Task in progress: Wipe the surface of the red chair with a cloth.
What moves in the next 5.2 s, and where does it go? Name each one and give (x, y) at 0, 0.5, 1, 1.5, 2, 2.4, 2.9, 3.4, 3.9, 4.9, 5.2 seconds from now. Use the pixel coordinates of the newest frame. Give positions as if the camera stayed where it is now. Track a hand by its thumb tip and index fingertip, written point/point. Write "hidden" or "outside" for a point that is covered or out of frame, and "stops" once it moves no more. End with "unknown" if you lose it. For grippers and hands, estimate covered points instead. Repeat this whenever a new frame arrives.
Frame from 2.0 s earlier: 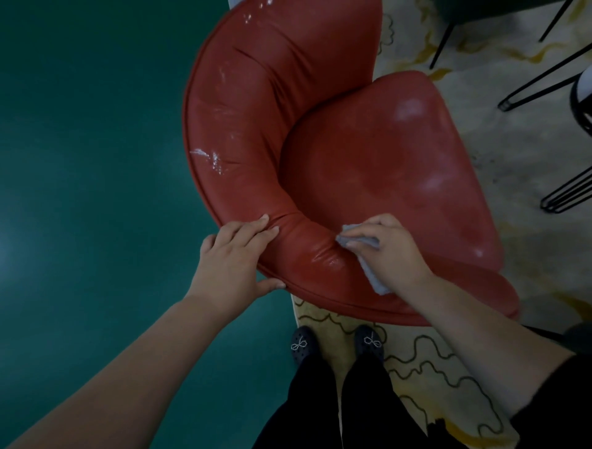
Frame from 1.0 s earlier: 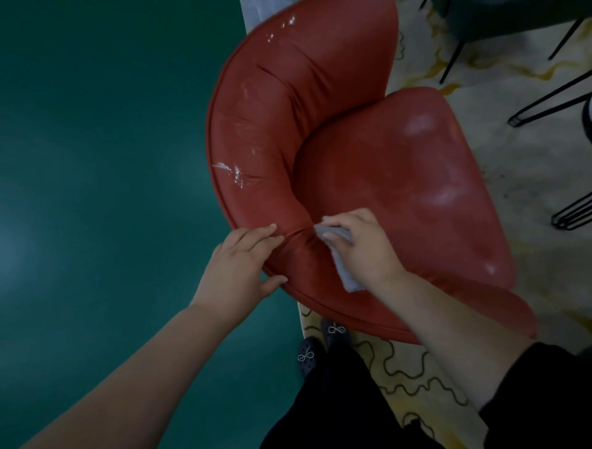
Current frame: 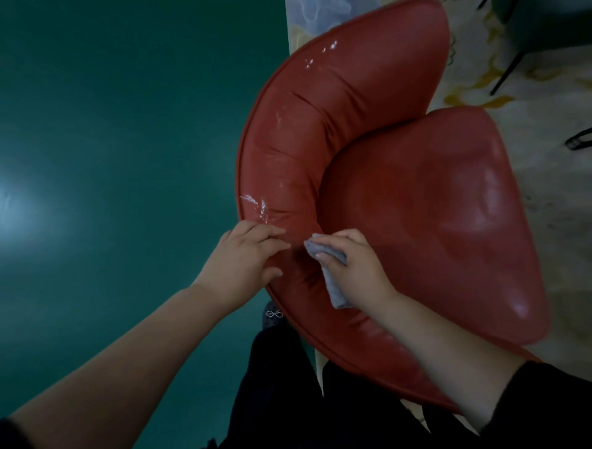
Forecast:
small gray cloth: (330, 267) (298, 229) (251, 190) (278, 209) (288, 212) (249, 185) (255, 189) (288, 203) (297, 197) (276, 167) (285, 159)
left hand: (278, 272)/(288, 243) (231, 183)/(255, 161) (239, 182)/(258, 158) (240, 184)/(259, 159) (239, 180)/(259, 158) (224, 175)/(257, 158) (220, 173)/(257, 158) (247, 186)/(259, 159) (249, 186)/(260, 160) (239, 179)/(257, 165) (245, 165)/(256, 150)
right hand: (318, 254)/(310, 240) (292, 219)/(288, 203) (240, 198)/(238, 184) (268, 207)/(268, 201) (274, 203)/(276, 201) (232, 194)/(234, 188) (240, 196)/(243, 192) (279, 195)/(283, 180) (291, 193)/(301, 181) (270, 162)/(274, 136) (282, 151)/(288, 130)

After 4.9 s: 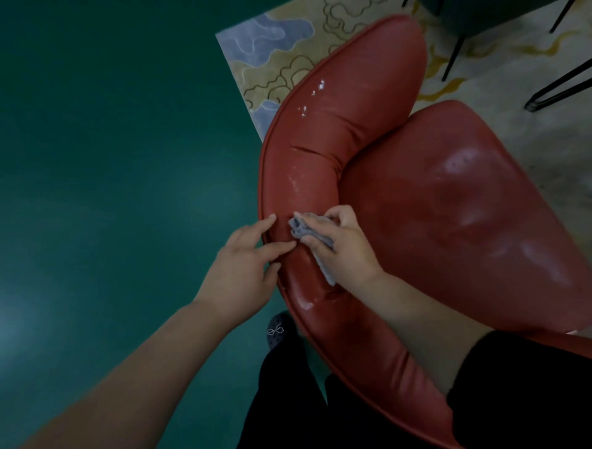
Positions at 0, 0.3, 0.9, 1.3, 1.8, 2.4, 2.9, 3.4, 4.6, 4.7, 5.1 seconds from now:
small gray cloth: (314, 241) (319, 226) (286, 184) (320, 178) (325, 167) (309, 149) (304, 142) (344, 157) (344, 176) (341, 201) (338, 196)
left hand: (275, 267)/(291, 244) (279, 250)/(285, 227) (265, 227)/(263, 202) (271, 215)/(262, 200) (272, 192)/(265, 181) (276, 179)/(262, 174) (282, 169)/(263, 166) (283, 171)/(263, 168) (293, 179)/(276, 165) stops
right hand: (304, 236)/(302, 206) (312, 218)/(312, 193) (279, 192)/(274, 174) (318, 165)/(322, 156) (320, 162)/(322, 147) (305, 159)/(297, 154) (296, 152)/(293, 140) (336, 153)/(336, 148) (338, 180)/(339, 164) (340, 196)/(340, 191) (336, 192)/(340, 182)

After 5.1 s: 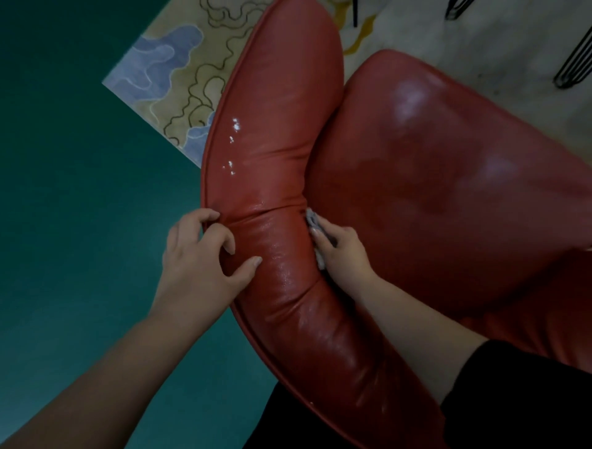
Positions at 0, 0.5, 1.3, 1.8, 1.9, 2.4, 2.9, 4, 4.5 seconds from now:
small gray cloth: (316, 234) (329, 271) (306, 217) (257, 126) (241, 116) (234, 102) (225, 125) (241, 163) (271, 156)
left hand: (257, 262)/(231, 257) (283, 284)/(267, 255) (230, 246)/(225, 227) (200, 205)/(200, 184) (206, 203)/(204, 182) (212, 205)/(204, 180) (213, 206)/(207, 180) (214, 203)/(206, 179) (224, 175)/(222, 144)
right hand: (312, 233)/(310, 216) (326, 263)/(320, 245) (300, 205)/(306, 186) (252, 116)/(271, 92) (234, 110)/(244, 85) (233, 101)/(230, 83) (232, 129)/(227, 114) (227, 170)/(226, 159) (261, 152)/(264, 143)

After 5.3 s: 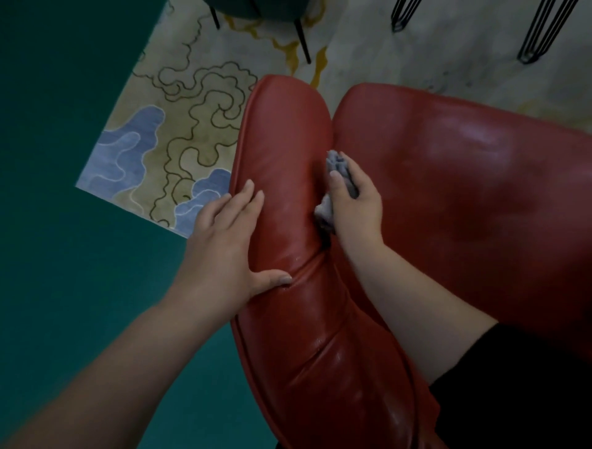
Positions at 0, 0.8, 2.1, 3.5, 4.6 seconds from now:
small gray cloth: (335, 186) (331, 206) (359, 302) (384, 335) (407, 304)
left hand: (295, 279)/(263, 184) (300, 280)/(267, 184) (307, 285)/(288, 211) (343, 364)/(337, 290) (286, 329)/(282, 264)
right hand: (328, 174)/(336, 152) (332, 203)/(328, 185) (351, 279)/(338, 278) (380, 324)/(370, 315) (389, 293)/(391, 273)

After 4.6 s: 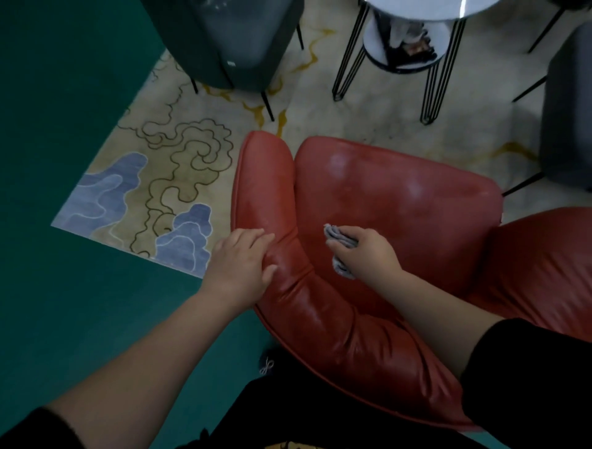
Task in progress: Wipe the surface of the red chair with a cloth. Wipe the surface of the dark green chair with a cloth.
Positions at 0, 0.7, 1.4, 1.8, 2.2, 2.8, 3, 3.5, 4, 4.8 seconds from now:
small gray cloth: (340, 246) (202, 273) (143, 209) (145, 137) (134, 96) (139, 35) outside outside outside outside
left hand: (276, 260)/(272, 228) (115, 297)/(108, 261) (69, 248)/(62, 216) (88, 172)/(82, 150) (74, 123)/(71, 104) (89, 56)/(89, 36) (98, 11)/outside outside outside outside
right hand: (329, 239)/(332, 233) (178, 251)/(197, 263) (116, 202)/(135, 190) (120, 125)/(140, 125) (116, 83)/(134, 85) (124, 20)/(141, 26) outside outside outside outside

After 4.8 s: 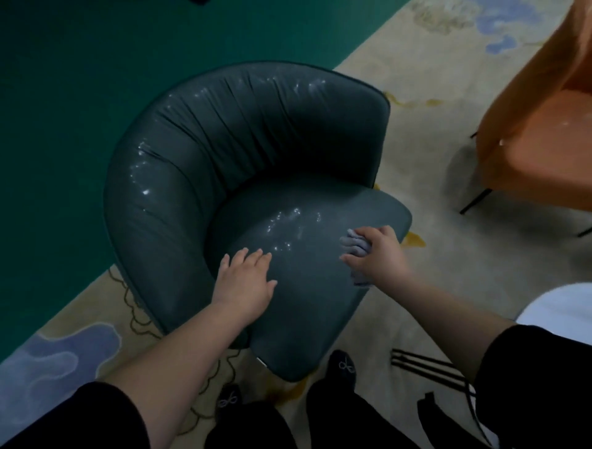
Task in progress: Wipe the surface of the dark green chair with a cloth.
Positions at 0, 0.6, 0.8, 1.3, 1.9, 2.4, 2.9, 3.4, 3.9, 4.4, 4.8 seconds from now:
small gray cloth: (357, 252) (332, 227) (325, 220) (308, 228) (275, 251) (279, 243) (280, 258) (286, 267) (289, 248) (263, 232) (261, 230)
left hand: (275, 275)/(269, 246) (261, 263)/(250, 238) (268, 258)/(253, 232) (272, 258)/(252, 234) (272, 264)/(254, 238) (272, 264)/(254, 238) (272, 265)/(254, 239) (272, 265)/(254, 239) (273, 261)/(252, 239) (273, 262)/(252, 238) (272, 249)/(249, 230)
right hand: (343, 255)/(352, 242) (323, 222)/(324, 206) (319, 219)/(321, 203) (303, 228)/(303, 221) (280, 264)/(273, 252) (283, 248)/(276, 243) (287, 260)/(277, 260) (295, 271)/(284, 274) (299, 249)/(287, 250) (271, 241)/(260, 235) (266, 239)/(257, 234)

